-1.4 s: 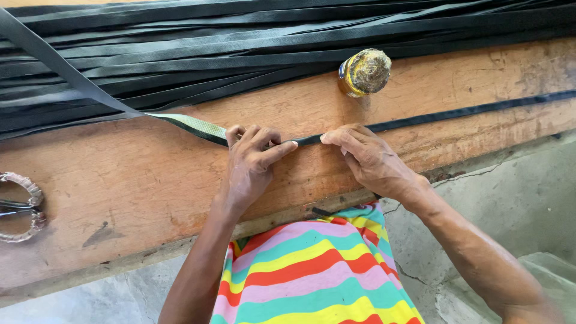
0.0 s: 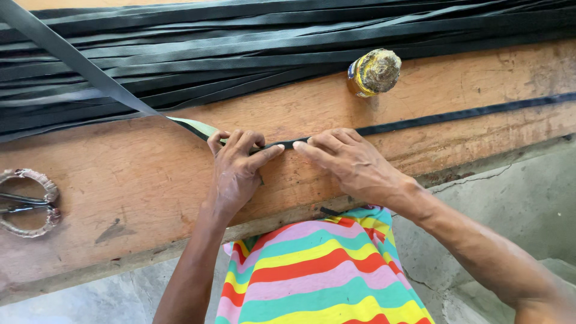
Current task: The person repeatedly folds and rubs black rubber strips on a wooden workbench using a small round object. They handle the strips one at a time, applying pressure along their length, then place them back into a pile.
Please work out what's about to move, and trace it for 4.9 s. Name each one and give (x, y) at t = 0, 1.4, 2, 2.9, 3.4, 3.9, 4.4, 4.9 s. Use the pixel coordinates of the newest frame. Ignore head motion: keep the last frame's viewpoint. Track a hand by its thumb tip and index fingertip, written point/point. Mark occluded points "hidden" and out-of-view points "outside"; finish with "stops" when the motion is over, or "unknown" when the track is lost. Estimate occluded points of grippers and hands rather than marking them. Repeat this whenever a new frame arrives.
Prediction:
black rubber strip: (290, 144) (250, 150) (244, 152) (324, 140) (320, 141) (302, 141) (296, 141) (283, 143)
left hand: (255, 163)/(280, 148) (221, 171)/(240, 154) (211, 170)/(235, 158) (282, 158)/(313, 147) (282, 158)/(310, 148) (263, 153)/(291, 143) (252, 161)/(281, 148) (254, 161)/(279, 147)
right hand: (329, 169)/(302, 146) (288, 177)/(272, 163) (292, 176)/(254, 158) (356, 158)/(340, 136) (350, 162)/(334, 138) (341, 166)/(323, 152) (339, 168)/(316, 151) (314, 174)/(296, 148)

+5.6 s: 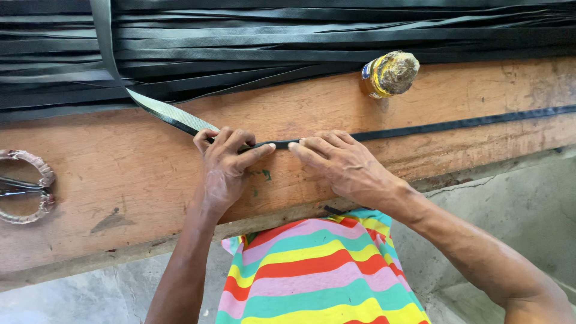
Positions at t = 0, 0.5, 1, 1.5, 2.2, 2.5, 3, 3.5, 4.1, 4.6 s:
black rubber strip: (283, 144) (268, 145) (261, 145) (245, 147) (305, 145) (362, 142) (336, 143) (334, 140) (319, 140) (310, 139)
left hand: (249, 161)/(272, 148) (241, 161)/(255, 148) (237, 166)/(254, 149) (206, 163)/(229, 152) (234, 163)/(252, 156) (325, 160)/(344, 141) (294, 155)/(323, 147) (299, 155)/(327, 143) (278, 153)/(304, 144) (278, 153)/(303, 143)
right hand: (329, 171)/(297, 145) (309, 168)/(288, 143) (303, 174)/(275, 149) (294, 176)/(264, 158) (377, 148)/(363, 137) (385, 147)/(380, 136) (362, 154)/(352, 143) (356, 164)/(340, 144) (353, 170)/(338, 150) (339, 170)/(319, 143)

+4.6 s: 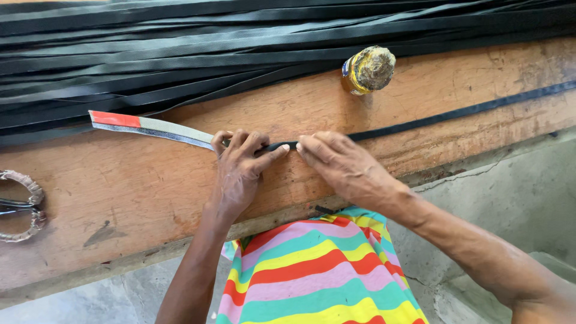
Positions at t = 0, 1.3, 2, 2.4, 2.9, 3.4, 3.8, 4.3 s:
black rubber strip: (292, 144) (319, 142) (332, 138) (326, 140) (323, 142) (284, 149) (393, 125) (394, 128)
left hand: (263, 160)/(286, 148) (246, 163)/(264, 151) (229, 166)/(245, 155) (226, 167)/(243, 153) (210, 168)/(227, 158) (203, 174)/(226, 162) (300, 159)/(321, 142) (275, 157)/(301, 148)
right hand: (325, 172)/(302, 147) (293, 175)/(275, 152) (302, 172)/(272, 150) (278, 179)/(259, 158) (281, 177)/(260, 157) (307, 161)/(295, 148) (356, 151)/(341, 139) (347, 151)/(334, 140)

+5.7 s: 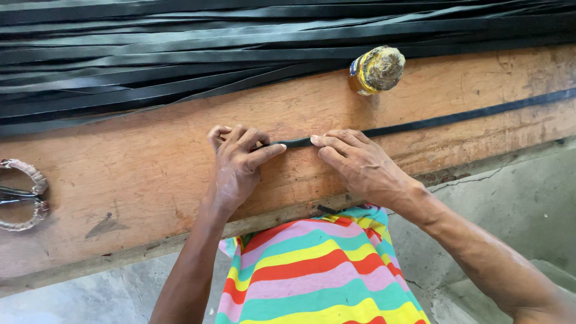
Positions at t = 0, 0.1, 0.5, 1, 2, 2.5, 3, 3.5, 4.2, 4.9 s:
black rubber strip: (396, 128) (394, 127) (397, 128) (394, 128) (383, 131) (377, 131) (375, 136) (368, 139) (372, 139) (377, 142)
left hand: (257, 159)/(283, 150) (257, 159)/(283, 150) (258, 157)/(283, 151) (250, 163)/(273, 147) (246, 167)/(265, 152) (232, 163)/(249, 151) (229, 169)/(246, 151) (227, 167)/(236, 156) (229, 148)/(223, 147) (315, 188)/(317, 162)
right hand: (338, 167)/(321, 151) (339, 168)/(321, 152) (333, 168)/(306, 142) (318, 175)/(302, 157) (300, 174)/(276, 149) (310, 175)/(284, 158) (287, 176)/(266, 160) (285, 177)/(247, 152) (273, 177)/(242, 146) (354, 92)/(408, 48)

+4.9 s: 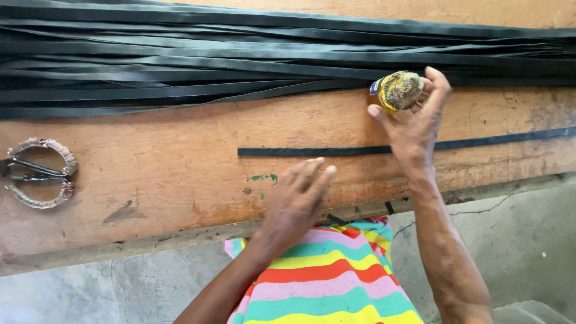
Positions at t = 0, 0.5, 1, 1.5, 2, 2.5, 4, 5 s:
small bottle with yellow label: (396, 92) (310, 150) (246, 135) (252, 149) (238, 144) (248, 168) (298, 150) (431, 147)
left hand: (325, 194)/(330, 169) (343, 203)/(342, 184) (344, 204)/(342, 187) (347, 204)/(341, 190) (342, 215)/(347, 199) (229, 165)/(226, 163) (239, 167)/(235, 160) (192, 169)/(187, 162)
right hand: (369, 108)/(423, 74) (305, 167)/(309, 127) (248, 150)/(243, 115) (252, 170)/(237, 124) (240, 172)/(228, 130) (258, 183)/(253, 142) (287, 170)/(299, 129) (403, 160)/(438, 129)

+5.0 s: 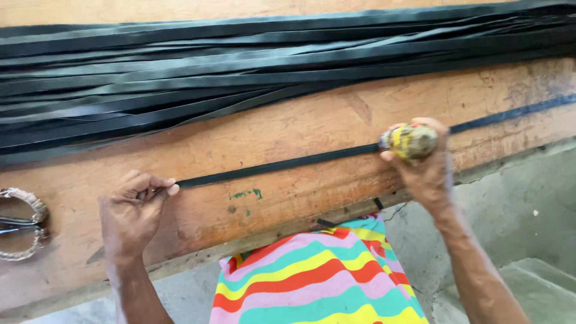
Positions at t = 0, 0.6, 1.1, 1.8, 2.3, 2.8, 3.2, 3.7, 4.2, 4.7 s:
black rubber strip: (369, 148) (345, 156) (316, 155) (360, 155) (335, 157) (343, 144) (318, 149) (278, 162) (272, 154) (289, 157)
small bottle with yellow label: (408, 142) (377, 152) (370, 140) (309, 161) (481, 140) (293, 162) (453, 133) (370, 151) (326, 157) (465, 131)
left hand: (174, 188)/(167, 182) (232, 172)/(226, 163) (179, 186)/(164, 161) (228, 171)/(215, 168) (209, 177)/(198, 171) (235, 166)/(228, 157) (216, 168)/(211, 163) (141, 186)/(133, 179) (192, 165)/(184, 143) (243, 164)/(235, 162)
right hand: (385, 154)/(415, 121) (359, 169)/(383, 142) (346, 154)/(374, 126) (304, 175)/(323, 140) (444, 145)/(487, 128) (292, 175)/(301, 137) (417, 141)/(459, 116) (347, 165)/(369, 133) (316, 171)/(336, 138) (431, 140)/(474, 119)

